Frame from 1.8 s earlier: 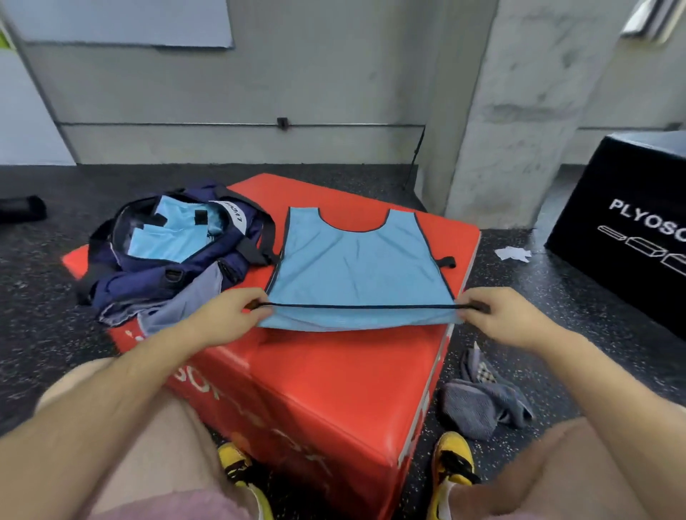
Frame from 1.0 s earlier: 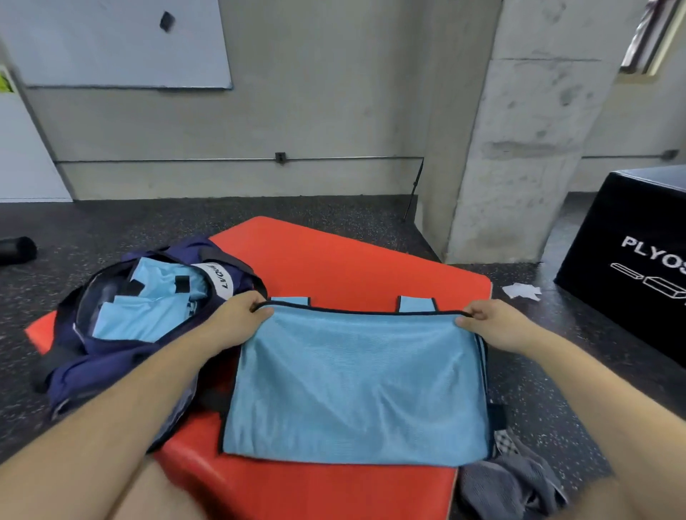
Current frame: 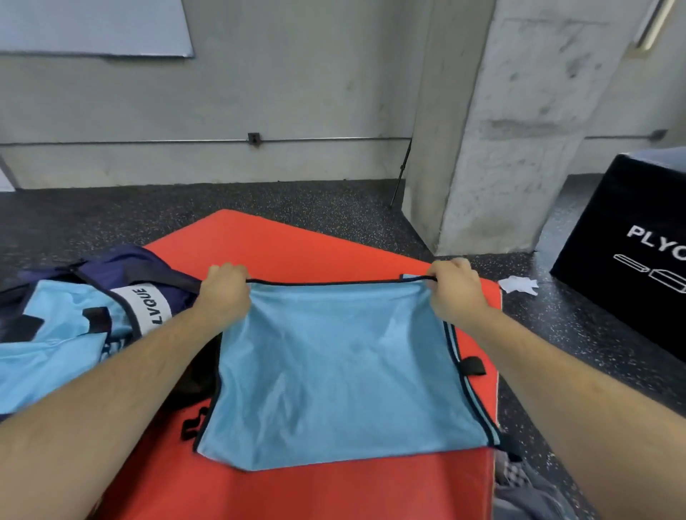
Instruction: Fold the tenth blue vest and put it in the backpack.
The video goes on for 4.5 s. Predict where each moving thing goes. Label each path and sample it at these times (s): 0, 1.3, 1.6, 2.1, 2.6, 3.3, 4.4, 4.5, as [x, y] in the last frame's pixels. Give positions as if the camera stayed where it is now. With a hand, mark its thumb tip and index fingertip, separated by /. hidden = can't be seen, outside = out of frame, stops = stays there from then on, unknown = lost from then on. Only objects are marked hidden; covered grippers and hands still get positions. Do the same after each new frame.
light blue vest with black trim: [343, 370] [339, 300] [343, 258] [344, 359] [345, 395] [340, 454] [361, 421] [365, 416]
left hand: [243, 283]/[244, 285] [165, 196]/[197, 206] [184, 251]/[205, 211] [244, 443]/[257, 426] [313, 444]/[296, 397] [366, 434]/[352, 394] [371, 328]/[369, 320] [357, 348]/[357, 339]
right hand: [437, 285]/[430, 281] [533, 207]/[507, 213] [497, 262]/[478, 222] [447, 426]/[442, 416] [401, 450]/[416, 402] [412, 398]/[421, 365] [374, 365]/[384, 336] [363, 372]/[374, 344]

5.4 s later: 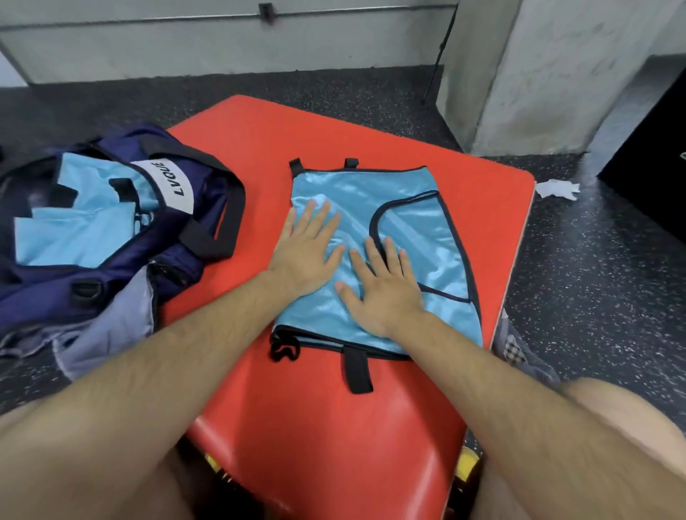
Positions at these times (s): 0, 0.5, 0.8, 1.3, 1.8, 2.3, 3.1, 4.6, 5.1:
light blue vest with black trim: [375, 261] [374, 267] [374, 271] [368, 278] [365, 288] [365, 292] [364, 305] [363, 272] [363, 270]
left hand: [340, 245]/[334, 213] [333, 293]/[328, 261] [334, 292]/[329, 260] [289, 338]/[303, 313] [288, 353]/[307, 330] [297, 371]/[318, 344] [255, 384]/[279, 377] [273, 231]/[288, 231] [290, 249]/[284, 240]
right hand: [341, 282]/[355, 246] [341, 306]/[341, 272] [354, 322]/[353, 285] [315, 363]/[304, 315] [291, 406]/[300, 398] [333, 397]/[329, 348] [460, 391]/[445, 378] [436, 230]/[449, 246] [429, 242]/[432, 225]

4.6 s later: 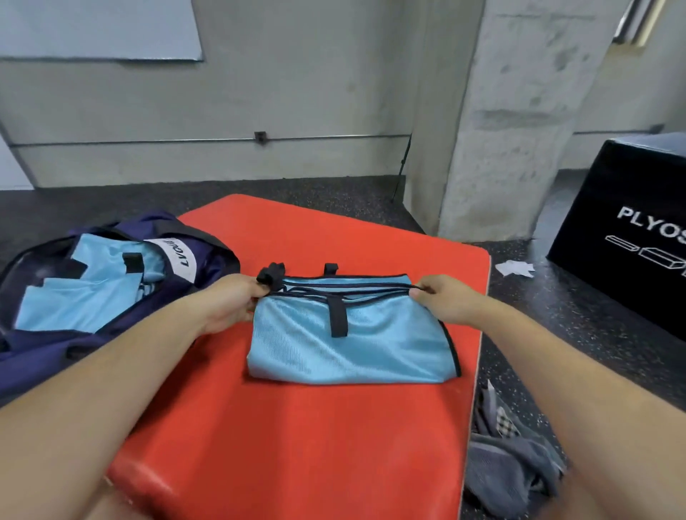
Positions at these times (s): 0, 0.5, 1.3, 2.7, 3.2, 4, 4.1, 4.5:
light blue vest with black trim: [349, 330] [350, 331] [348, 316] [342, 315] [328, 353] [325, 340] stops
left hand: [268, 295]/[282, 294] [281, 313]/[276, 305] [281, 289]/[283, 272] [326, 317]/[315, 289] [308, 306]/[314, 296] [330, 339]/[330, 316] [334, 350]/[335, 325] [335, 391]/[320, 344]
right hand: [410, 289]/[423, 304] [406, 303]/[407, 287] [400, 280]/[388, 265] [341, 300]/[341, 281] [333, 309]/[328, 291] [342, 349]/[335, 314] [347, 360]/[338, 325] [348, 395]/[343, 356]

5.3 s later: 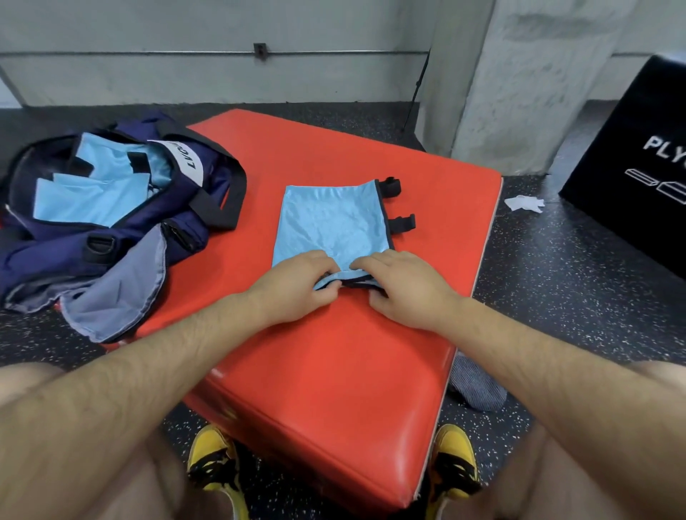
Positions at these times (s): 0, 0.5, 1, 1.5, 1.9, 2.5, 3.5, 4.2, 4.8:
light blue vest with black trim: [332, 234] [335, 226] [333, 248] [339, 254] [336, 258] [335, 258] [347, 264] [351, 260] [340, 253]
left hand: [338, 283]/[338, 281] [289, 253]/[299, 239] [294, 230]/[292, 231] [291, 260]/[300, 238] [292, 262]/[287, 226] [330, 249]/[333, 222] [338, 262]/[335, 242] [344, 311]/[342, 293] [320, 259]/[314, 260]
right hand: [373, 291]/[356, 266] [377, 241]/[379, 222] [365, 232]/[386, 220] [385, 243]/[374, 245] [381, 236]/[365, 223] [333, 249]/[337, 222] [357, 260]/[351, 235] [383, 314]/[369, 280] [378, 278]/[380, 267]

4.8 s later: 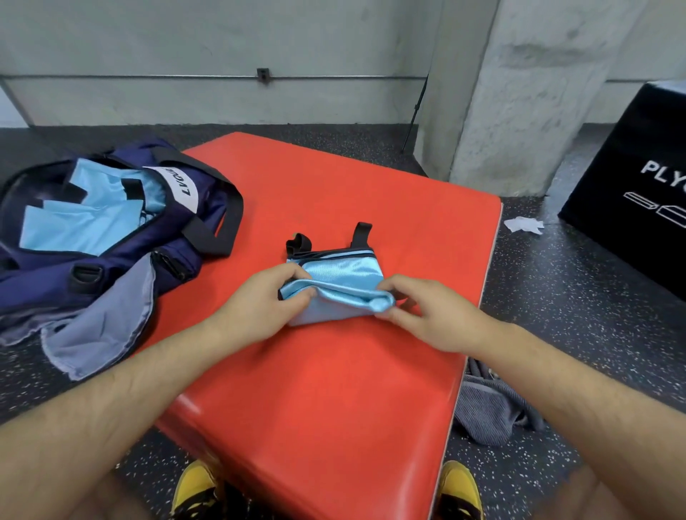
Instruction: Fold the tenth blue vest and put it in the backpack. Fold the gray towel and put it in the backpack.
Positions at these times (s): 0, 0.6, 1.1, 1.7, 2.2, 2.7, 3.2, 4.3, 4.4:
light blue vest with black trim: [337, 285] [338, 279] [339, 273] [339, 272] [325, 299] [144, 238] [32, 192] [103, 222] [103, 222]
left hand: [315, 291]/[309, 293] [303, 258]/[302, 253] [338, 282]/[339, 249] [320, 263]/[325, 242] [297, 290]/[304, 276] [120, 222]/[146, 208] [1, 172]/[36, 161] [122, 196]/[121, 177] [121, 191]/[125, 177]
right hand: [376, 312]/[378, 300] [373, 257]/[381, 265] [353, 267]/[348, 236] [367, 268]/[359, 242] [362, 291]/[346, 282] [225, 233]/[199, 209] [104, 181]/[92, 167] [127, 203]/[132, 181] [129, 205]/[131, 180]

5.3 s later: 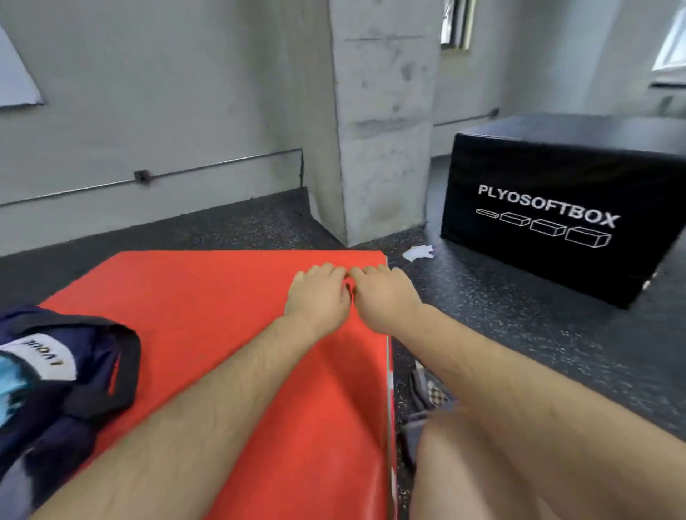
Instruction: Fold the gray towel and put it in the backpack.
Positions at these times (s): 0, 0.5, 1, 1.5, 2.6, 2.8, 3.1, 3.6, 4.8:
gray striped towel: [427, 407] [427, 407] [452, 414] [458, 400] [258, 360] [254, 360] [251, 359] [252, 360] [225, 273]
left hand: [345, 282]/[342, 275] [497, 367]/[491, 360] [461, 408]/[457, 398] [459, 402]/[457, 375] [243, 389]/[236, 359] [235, 383]/[230, 372] [230, 400]/[226, 378] [210, 334]/[194, 334] [25, 211]/[17, 214]
right hand: [358, 287]/[355, 276] [506, 377]/[501, 364] [454, 422]/[456, 391] [477, 404]/[471, 391] [301, 378]/[301, 345] [259, 376]/[256, 343] [235, 402]/[229, 374] [248, 315]/[248, 314] [316, 152]/[319, 160]

